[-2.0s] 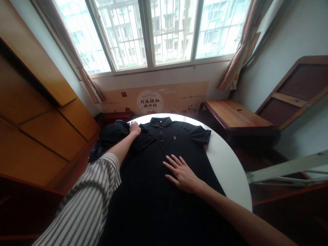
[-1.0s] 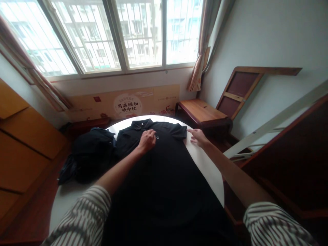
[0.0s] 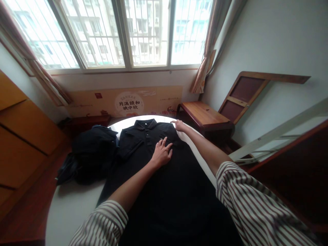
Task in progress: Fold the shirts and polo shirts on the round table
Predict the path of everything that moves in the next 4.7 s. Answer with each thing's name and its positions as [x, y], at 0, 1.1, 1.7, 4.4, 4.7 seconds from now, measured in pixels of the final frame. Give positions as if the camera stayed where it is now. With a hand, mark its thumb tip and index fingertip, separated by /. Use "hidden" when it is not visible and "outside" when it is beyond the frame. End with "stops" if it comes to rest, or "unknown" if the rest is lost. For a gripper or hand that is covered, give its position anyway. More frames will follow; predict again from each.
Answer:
black polo shirt: [160, 169] [157, 172] [157, 180] hidden [158, 152]
left hand: [172, 151]/[172, 144] [173, 151]/[174, 145] [163, 221]/[167, 209] unknown
right hand: [173, 127]/[171, 125] [166, 122]/[167, 119] outside/[200, 223] unknown

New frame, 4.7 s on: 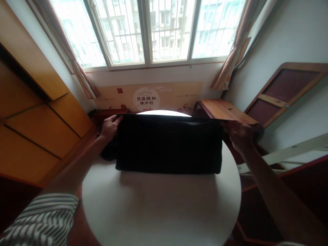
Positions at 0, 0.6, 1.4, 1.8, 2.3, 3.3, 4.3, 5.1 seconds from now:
black polo shirt: [168, 143] [164, 138] [163, 138] [164, 137] [167, 162] stops
left hand: [124, 116]/[124, 119] [136, 116]/[135, 121] [149, 130]/[148, 128] [137, 154]/[143, 151] [130, 189]/[137, 185] [116, 186]/[113, 191] [158, 144]/[160, 137] [158, 144]/[160, 136]
right hand: [221, 122]/[221, 122] [190, 113]/[193, 118] [194, 152]/[193, 142] [205, 155]/[195, 154] [228, 186]/[216, 183] [227, 184]/[227, 186] [167, 196]/[161, 171] [185, 148]/[185, 142]

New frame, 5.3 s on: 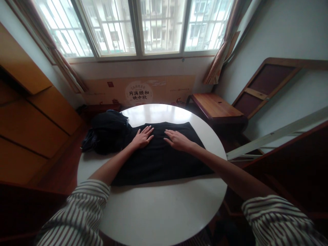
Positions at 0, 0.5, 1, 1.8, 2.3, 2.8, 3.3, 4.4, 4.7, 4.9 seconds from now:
left hand: [153, 136]/[153, 128] [151, 132]/[147, 125] [135, 156]/[134, 146] [126, 132]/[126, 130] [150, 138]/[149, 129] [155, 141]/[155, 135] [208, 191]/[214, 174] [212, 172]/[207, 167] [214, 175]/[211, 174] [195, 161]/[191, 162]
right hand: [165, 141]/[165, 135] [158, 179]/[150, 167] [178, 138]/[178, 133] [133, 198]/[124, 176] [161, 146]/[158, 139] [188, 142]/[186, 135] [177, 127]/[178, 123] [189, 125]/[190, 126] [186, 122]/[186, 122] [173, 126]/[174, 125]

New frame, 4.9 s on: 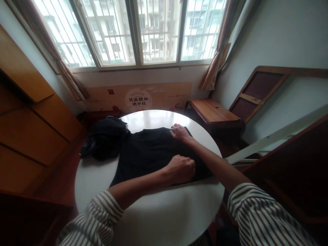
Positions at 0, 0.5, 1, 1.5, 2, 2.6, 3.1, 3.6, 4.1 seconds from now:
black polo shirt: [158, 154] [158, 154] [158, 154] [158, 154] [158, 154] [158, 154] [158, 154] [160, 159] [162, 160]
left hand: [192, 166]/[189, 166] [147, 140]/[148, 133] [144, 135]/[147, 131] [143, 133]/[147, 131] [146, 137]/[147, 131] [143, 138]/[146, 133] [114, 186]/[107, 194] [109, 191]/[105, 201] [122, 176]/[124, 177]
right hand: [171, 132]/[172, 130] [151, 166]/[146, 154] [131, 168]/[128, 157] [130, 165]/[129, 162] [159, 182]/[149, 169] [187, 145]/[186, 139] [207, 167]/[209, 157] [210, 166]/[207, 159] [161, 154]/[161, 151]

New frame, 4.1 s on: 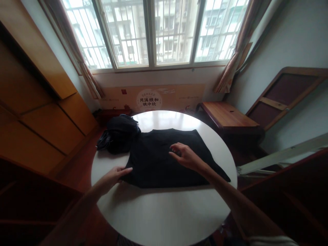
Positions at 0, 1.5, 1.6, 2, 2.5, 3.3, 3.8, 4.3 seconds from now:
black polo shirt: [171, 158] [192, 157] [192, 155] [193, 158] [188, 157] [167, 156] [167, 158] [167, 160]
left hand: [133, 169]/[134, 171] [226, 196]/[233, 197] [224, 192]/[232, 193] [179, 143]/[180, 140] [166, 132]/[166, 129] [191, 194]/[189, 171] [188, 194]/[190, 174] [187, 197]/[183, 194]

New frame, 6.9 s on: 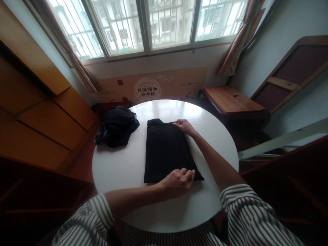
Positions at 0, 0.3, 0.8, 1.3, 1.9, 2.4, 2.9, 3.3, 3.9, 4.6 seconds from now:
black polo shirt: [168, 150] [169, 152] [169, 152] [170, 152] [169, 153] [169, 153] [165, 157] [164, 148] stops
left hand: [188, 180]/[194, 172] [189, 180]/[193, 173] [159, 155]/[161, 157] [157, 141]/[152, 131] [153, 141]/[152, 136] [154, 144]/[152, 135] [138, 144]/[134, 134] [152, 138]/[144, 130] [159, 140]/[161, 133] [144, 145]/[157, 143]
right hand: [172, 123]/[175, 126] [155, 138]/[152, 133] [170, 132]/[172, 126] [176, 143]/[182, 141] [178, 140]/[176, 132] [178, 142]/[178, 133] [195, 142]/[202, 122] [174, 136]/[179, 125] [160, 140]/[159, 132] [176, 141]/[180, 142]

